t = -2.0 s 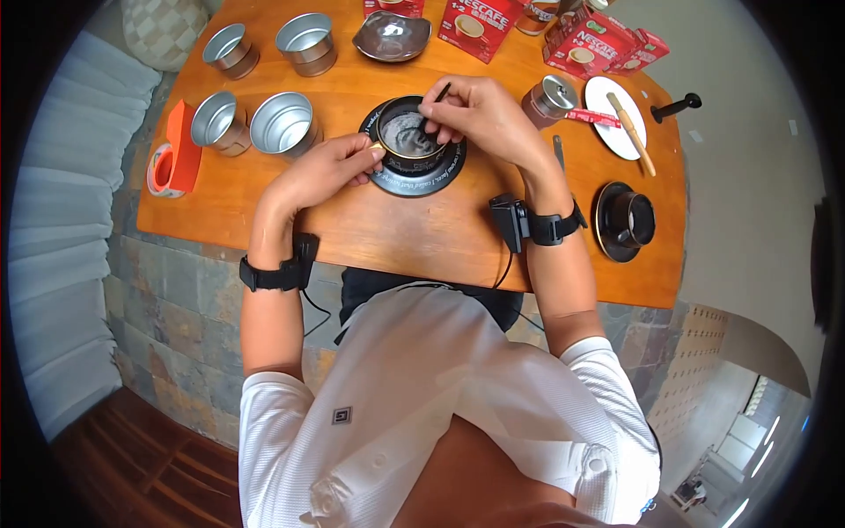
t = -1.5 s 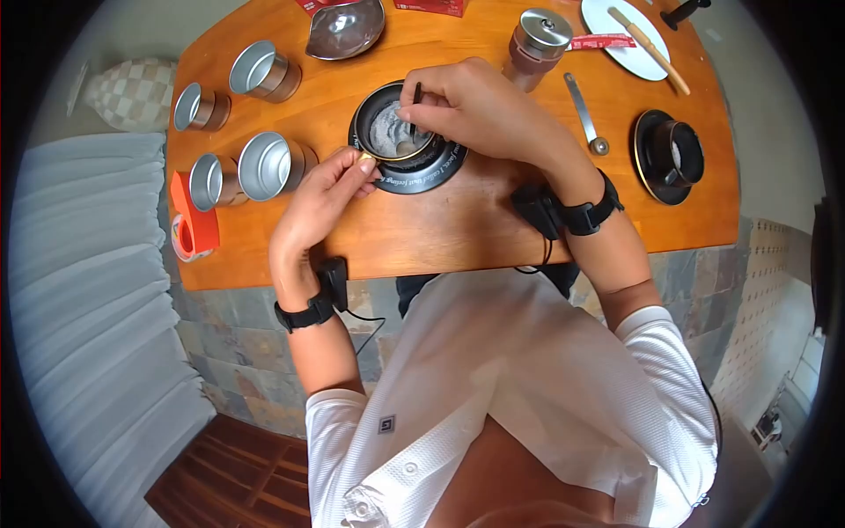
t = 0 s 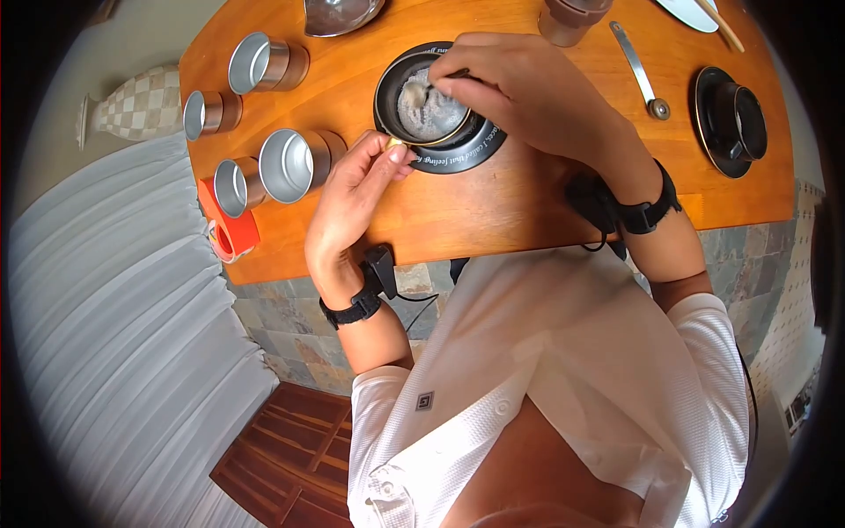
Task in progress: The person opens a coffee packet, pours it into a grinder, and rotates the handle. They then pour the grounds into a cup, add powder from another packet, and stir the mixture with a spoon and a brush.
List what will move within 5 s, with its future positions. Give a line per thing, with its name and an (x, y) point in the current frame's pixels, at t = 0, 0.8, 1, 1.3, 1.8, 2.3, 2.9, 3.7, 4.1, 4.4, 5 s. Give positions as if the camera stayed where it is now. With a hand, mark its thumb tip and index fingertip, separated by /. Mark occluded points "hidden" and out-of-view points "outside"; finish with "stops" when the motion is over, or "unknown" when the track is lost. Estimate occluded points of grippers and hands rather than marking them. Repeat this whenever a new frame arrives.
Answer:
small black-handled spoon: (438, 83) (447, 91) (441, 82) (451, 94) (441, 114) (413, 109) (393, 92) (425, 66) (411, 67) (443, 83) (422, 104)
right hand: (455, 87)/(448, 85) (458, 78)/(460, 73) (449, 84)/(448, 73) (451, 85)/(457, 74) (433, 95)/(453, 83) (390, 90)/(433, 81) (362, 97)/(385, 89) (432, 65)/(430, 66) (419, 58)/(426, 58) (452, 76)/(443, 69) (430, 98)/(429, 92)

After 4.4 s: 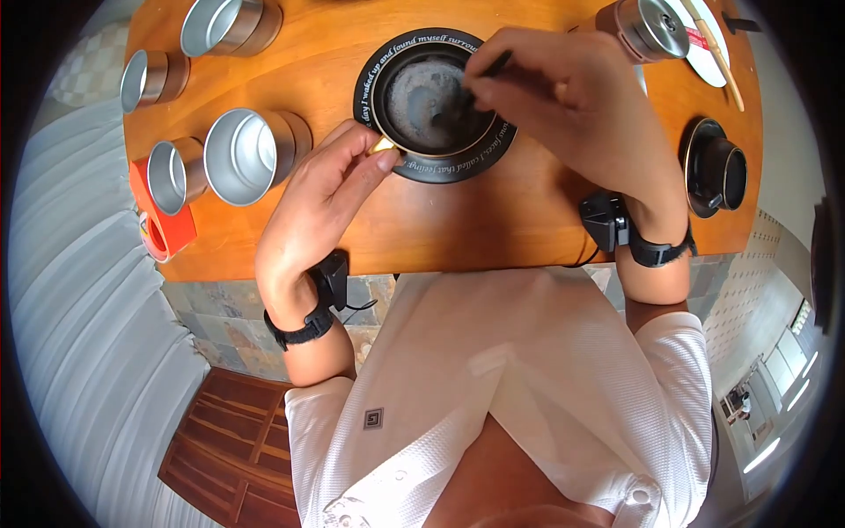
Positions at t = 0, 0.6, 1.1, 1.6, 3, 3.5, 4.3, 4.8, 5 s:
small black-handled spoon: (471, 90) (443, 111) (446, 120) (452, 122) (472, 107) (451, 109) (454, 114) (466, 96) (463, 128)
left hand: (387, 158)/(381, 160) (393, 153)/(394, 166) (393, 152)/(397, 160) (389, 154)/(392, 168) (385, 164)/(402, 161) stops
right hand: (486, 84)/(475, 72) (461, 108)/(453, 96) (457, 121)/(461, 100) (464, 115)/(473, 99) (483, 81)/(480, 78) (471, 87)/(476, 77) (472, 117)/(461, 102) (486, 103)/(475, 83) (476, 135)/(461, 115)

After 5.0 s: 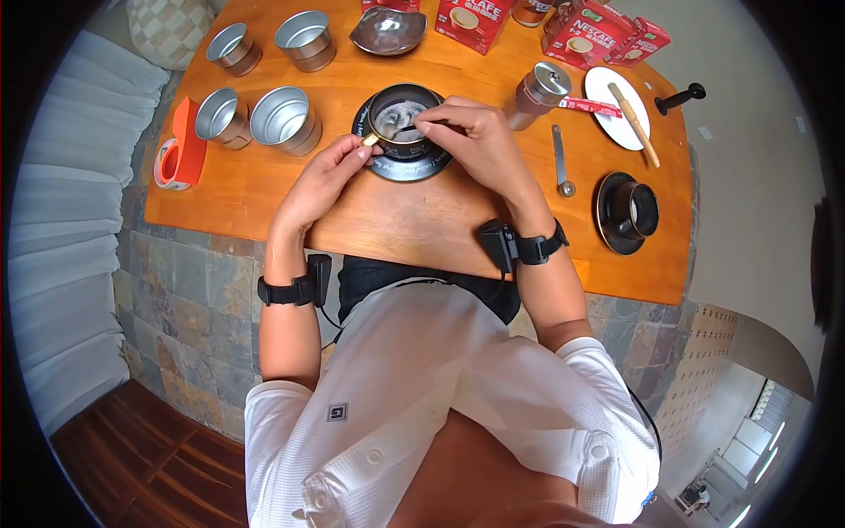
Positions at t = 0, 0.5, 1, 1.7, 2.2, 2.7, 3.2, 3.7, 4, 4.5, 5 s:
small black-handled spoon: (421, 125) (413, 125) (407, 114) (419, 127) (425, 118) (427, 87) (387, 102) (396, 98) (401, 96) (399, 112) (414, 107)
right hand: (427, 128)/(422, 120) (423, 131)/(416, 122) (414, 125)/(413, 117) (428, 118)/(428, 115) (430, 110)/(432, 114) (426, 72)/(430, 78) (395, 103)/(391, 96) (378, 100)/(391, 96) (391, 78)/(402, 73) (384, 98)/(396, 95) (420, 92)/(416, 103)

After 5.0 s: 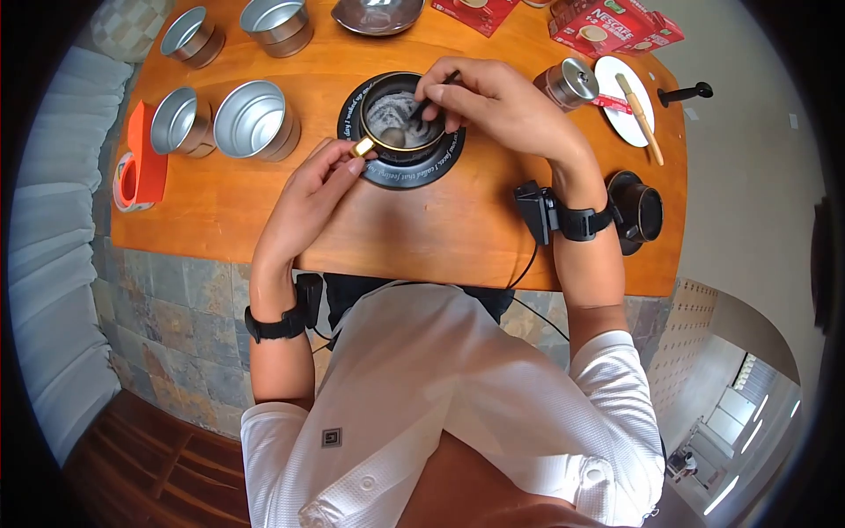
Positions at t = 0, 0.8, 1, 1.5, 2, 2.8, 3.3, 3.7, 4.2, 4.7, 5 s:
small black-handled spoon: (421, 107) (444, 111) (425, 99) (416, 108) (415, 115) (436, 126) (432, 105) (421, 100) (442, 106) (442, 113) (457, 132)
right hand: (431, 90)/(423, 102) (461, 102)/(453, 99) (438, 101)/(430, 96) (435, 105)/(428, 100) (423, 117)/(421, 106) (442, 110)/(448, 107) (431, 84)/(446, 86) (438, 96)/(437, 91) (460, 114)/(448, 99) (462, 123)/(450, 109) (466, 129)/(460, 119)

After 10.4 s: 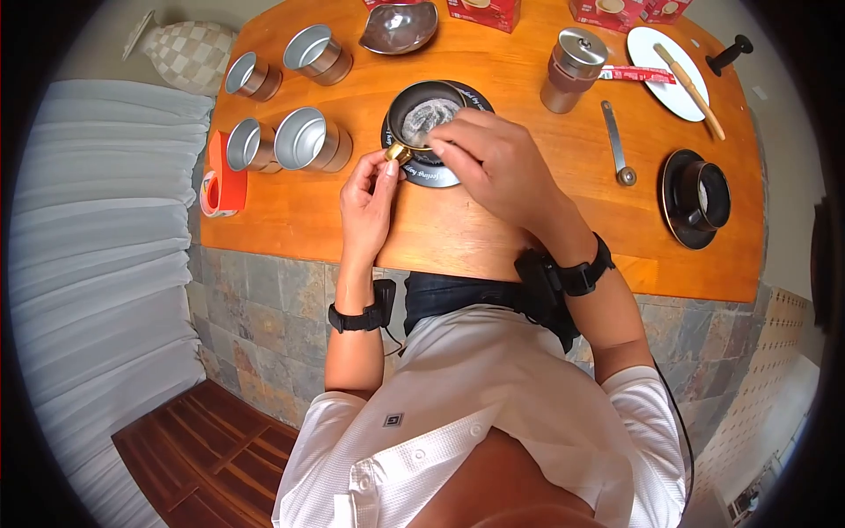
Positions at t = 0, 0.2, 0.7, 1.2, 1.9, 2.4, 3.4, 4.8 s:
small black-handled spoon: (436, 140) (431, 130) (436, 123) (443, 111) (428, 131) (433, 127) (436, 126) (428, 138)
right hand: (442, 145)/(442, 139) (440, 146)/(439, 139) (445, 137)/(444, 131) (452, 128)/(448, 120) (445, 139)/(439, 130) (448, 140)/(444, 132) (442, 147)/(442, 138) (438, 158)/(436, 150)

